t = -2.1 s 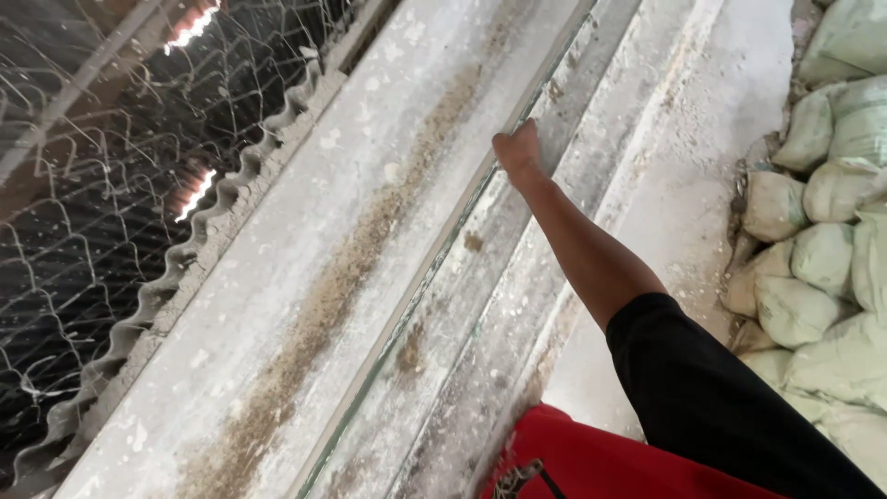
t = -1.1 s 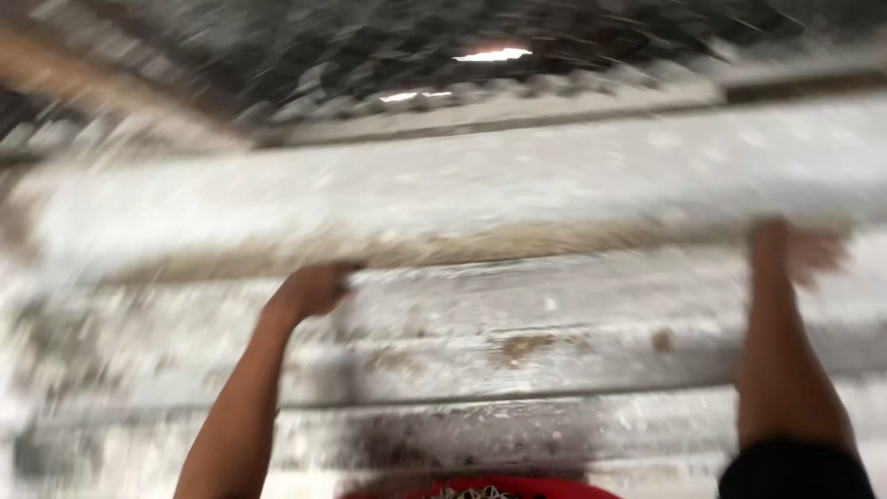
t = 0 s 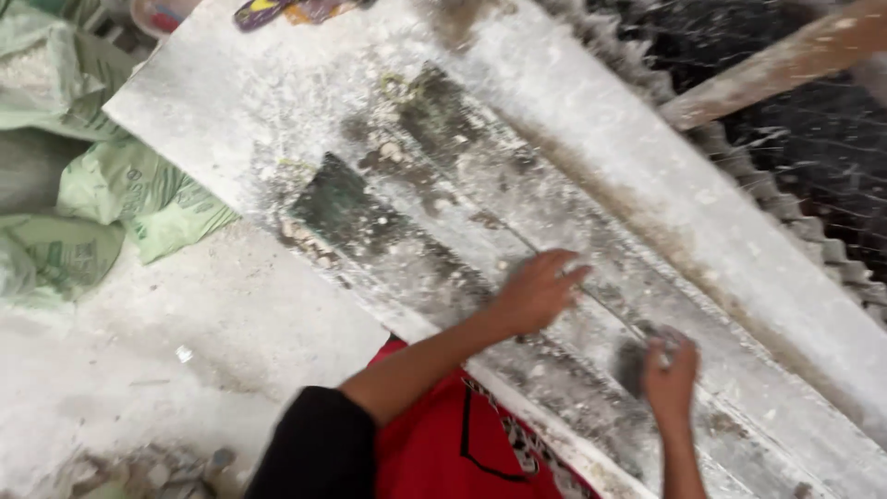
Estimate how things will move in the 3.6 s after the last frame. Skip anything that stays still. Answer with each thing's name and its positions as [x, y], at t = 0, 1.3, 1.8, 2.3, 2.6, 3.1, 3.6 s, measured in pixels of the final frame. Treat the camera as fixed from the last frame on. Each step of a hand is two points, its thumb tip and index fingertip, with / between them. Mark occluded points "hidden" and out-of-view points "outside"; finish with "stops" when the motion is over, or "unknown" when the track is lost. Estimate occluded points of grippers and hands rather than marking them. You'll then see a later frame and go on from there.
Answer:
long plaster-speckled glass strip: [631, 446] [528, 352] [545, 371] [537, 382] [533, 382] [516, 354] [510, 355]
left hand: [570, 296]/[581, 272] [353, 257]/[354, 272] [356, 267]/[348, 285] [354, 269]/[342, 287] [353, 271]/[343, 295] [375, 275]/[365, 273] [368, 279]/[356, 274]
right hand: [654, 339]/[669, 329] [422, 266]/[450, 260] [424, 270]/[439, 246] [420, 270]/[439, 261] [418, 275]/[436, 264] [425, 275]/[448, 254] [423, 276]/[446, 260]

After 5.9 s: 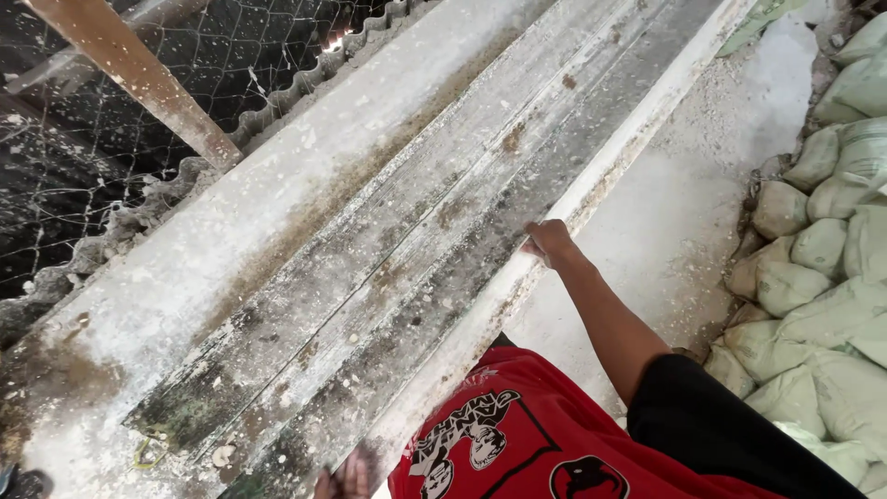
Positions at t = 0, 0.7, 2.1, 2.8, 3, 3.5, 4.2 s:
long plaster-speckled glass strip: [543, 183] [554, 112] [521, 25] [458, 57] [454, 67] [459, 48] [469, 62]
left hand: [329, 465]/[339, 458] [402, 329]/[410, 324] [245, 333]/[252, 317] [247, 314]/[258, 297] [245, 315]/[258, 305] [246, 293]/[268, 288] [276, 320]/[304, 320]
right hand: [526, 224]/[529, 234] [497, 230]/[499, 238] [568, 26]/[568, 20] [538, 44]/[535, 40] [542, 50]/[536, 56] [541, 45]/[549, 52] [572, 77]/[579, 78]

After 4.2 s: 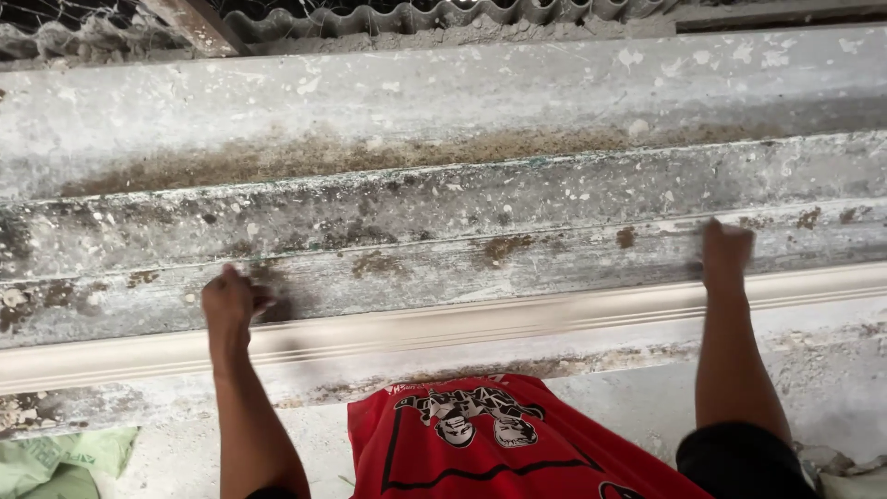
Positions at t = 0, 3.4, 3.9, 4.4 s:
long plaster-speckled glass strip: [488, 202] [503, 86] stops
long white plaster cornice: [499, 319] hidden hidden outside

